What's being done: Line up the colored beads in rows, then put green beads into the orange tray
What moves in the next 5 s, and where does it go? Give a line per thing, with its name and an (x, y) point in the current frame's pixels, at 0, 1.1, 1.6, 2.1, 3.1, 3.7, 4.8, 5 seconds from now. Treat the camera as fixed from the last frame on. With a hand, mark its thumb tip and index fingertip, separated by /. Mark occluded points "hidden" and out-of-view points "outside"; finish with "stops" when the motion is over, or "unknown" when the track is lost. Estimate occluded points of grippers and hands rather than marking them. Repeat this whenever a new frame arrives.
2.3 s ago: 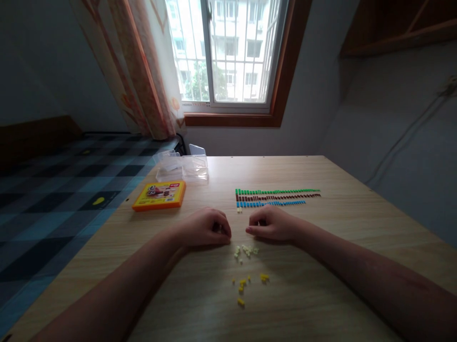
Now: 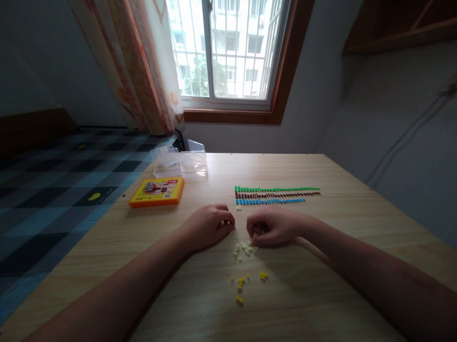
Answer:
right hand: (255, 245)/(255, 239) (252, 240)/(256, 238) (247, 245)/(250, 238) (248, 242)/(244, 242) (247, 239)/(242, 241) (254, 242)/(248, 244) (248, 241)/(243, 244) (250, 250)/(247, 245)

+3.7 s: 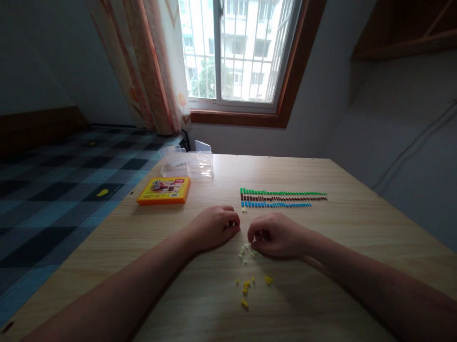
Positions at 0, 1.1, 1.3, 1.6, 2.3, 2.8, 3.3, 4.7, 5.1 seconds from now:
small cream bead: hidden hidden hidden hidden (256, 247) (257, 246) (258, 237) (248, 227) (244, 228)
left hand: (237, 228)/(237, 231) (237, 228)/(238, 231) (236, 227)/(237, 231) (236, 227)/(238, 231) (236, 227)/(237, 231) (236, 227)/(237, 231) (237, 227)/(238, 231) (234, 223)/(235, 225) (232, 219)/(230, 220)
right hand: (259, 245)/(253, 246) (254, 243)/(249, 245) (255, 252)/(252, 248) (253, 240)/(254, 237) (259, 251)/(256, 241) (259, 252)/(258, 242) (267, 244)/(260, 236) (256, 226)/(248, 230) (254, 228)/(241, 229)

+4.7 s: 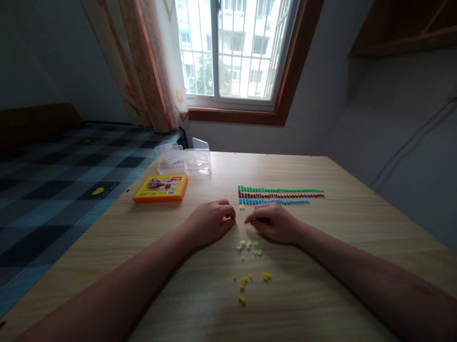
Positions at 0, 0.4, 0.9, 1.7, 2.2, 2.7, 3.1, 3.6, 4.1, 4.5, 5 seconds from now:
small cream bead: (246, 224) (241, 226) (247, 214) (246, 209) stops
left hand: (232, 221)/(233, 223) (230, 217)/(227, 218) (231, 217)/(224, 219) (230, 216)/(224, 219) (230, 216)/(225, 220) (230, 217)/(225, 220) (230, 217)/(224, 221) (230, 218)/(224, 221) (230, 218)/(224, 222) (237, 245)/(222, 241) (236, 249)/(224, 244)
right hand: (254, 223)/(246, 227) (252, 225)/(238, 226) (256, 217)/(244, 216) (254, 210)/(245, 211) (254, 210)/(244, 209) (254, 210)/(244, 210) (254, 210)/(244, 210) (256, 209)/(244, 209) (256, 209)/(244, 209) (251, 229)/(249, 232) (251, 243)/(249, 244)

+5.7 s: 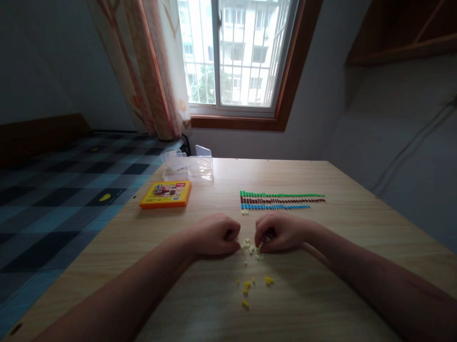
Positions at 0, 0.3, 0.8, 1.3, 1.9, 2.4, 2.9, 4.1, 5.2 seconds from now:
small cream bead: (258, 247) (258, 245) (261, 239) (258, 239) (257, 238) (254, 235) (251, 221) (252, 214) (250, 213)
left hand: (234, 247)/(226, 243) (234, 246)/(225, 243) (241, 237)/(249, 239) (243, 240)/(252, 243) (243, 236)/(248, 240) (241, 231)/(248, 234) (240, 231)/(246, 235) stops
right hand: (262, 253)/(257, 250) (261, 246)/(258, 248) (266, 242)/(260, 239) (263, 240)/(259, 242) (261, 240)/(256, 241) (261, 238)/(253, 237) (259, 226)/(250, 226) (258, 214)/(252, 217) (255, 215)/(250, 216)

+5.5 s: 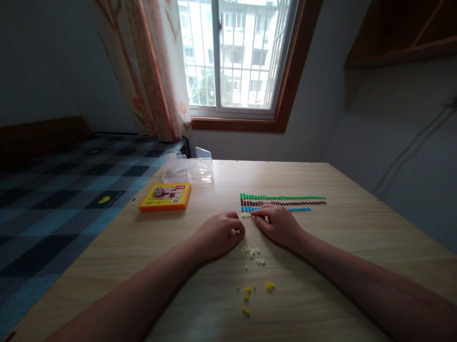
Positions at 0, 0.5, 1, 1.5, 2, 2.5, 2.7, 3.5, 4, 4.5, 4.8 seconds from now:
small cream bead: (244, 236) (245, 232) (249, 235) (255, 226) (255, 222) (256, 217) stops
left hand: (239, 234)/(244, 238) (235, 227)/(241, 231) (233, 228)/(240, 231) (232, 227)/(237, 229) (232, 227)/(237, 229) (232, 228)/(237, 230) (232, 227)/(237, 230) (232, 227)/(237, 231) (233, 228)/(238, 231) (238, 250)/(238, 249) (237, 253)/(244, 251)
right hand: (256, 217)/(250, 218) (254, 231)/(244, 233) (254, 235)/(250, 239) (261, 226)/(258, 227) (260, 223)/(255, 225) (259, 218)/(256, 222) (257, 216)/(254, 219) (257, 216)/(253, 217) (257, 215)/(253, 216) (255, 245)/(250, 248) (255, 249)/(246, 253)

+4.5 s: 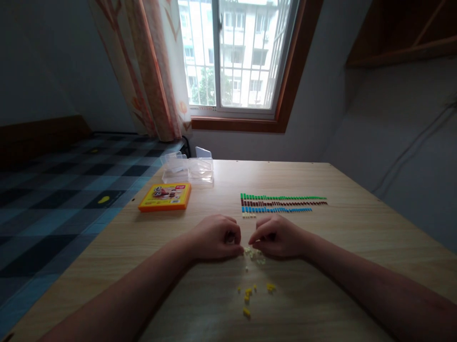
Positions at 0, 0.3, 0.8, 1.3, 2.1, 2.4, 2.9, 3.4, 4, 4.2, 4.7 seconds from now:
small cream bead: (248, 249) (247, 250) (249, 238) (249, 232) (250, 236) (249, 232) (251, 234) (251, 229) (255, 228) (256, 227) (260, 220)
left hand: (239, 251)/(238, 250) (237, 254)/(245, 252) (238, 252)/(246, 253) (240, 236)/(248, 239) (238, 243)/(245, 243) stops
right hand: (256, 246)/(250, 249) (256, 250)/(246, 254) (255, 239)/(250, 241) (255, 232)/(249, 233) (256, 235)/(252, 239) (255, 233)/(249, 235) (257, 233)/(252, 236) (255, 227)/(248, 228) (263, 228)/(256, 229) (264, 226)/(260, 228) (263, 220)/(261, 224)

